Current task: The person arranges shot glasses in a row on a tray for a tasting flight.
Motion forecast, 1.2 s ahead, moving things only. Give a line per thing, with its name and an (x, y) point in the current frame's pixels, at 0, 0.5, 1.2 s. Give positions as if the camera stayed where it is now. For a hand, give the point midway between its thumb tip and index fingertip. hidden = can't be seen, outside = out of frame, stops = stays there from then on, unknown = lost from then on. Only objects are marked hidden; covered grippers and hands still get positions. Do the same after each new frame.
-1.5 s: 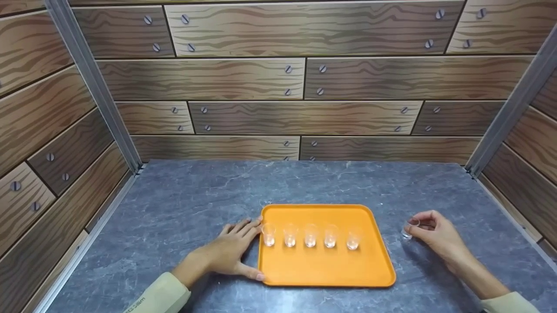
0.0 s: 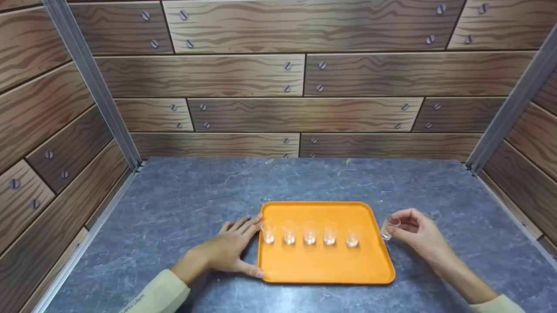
clear shot glass: (389, 229) (379, 233) (373, 235)
right hand: (393, 225) (383, 230) (375, 232)

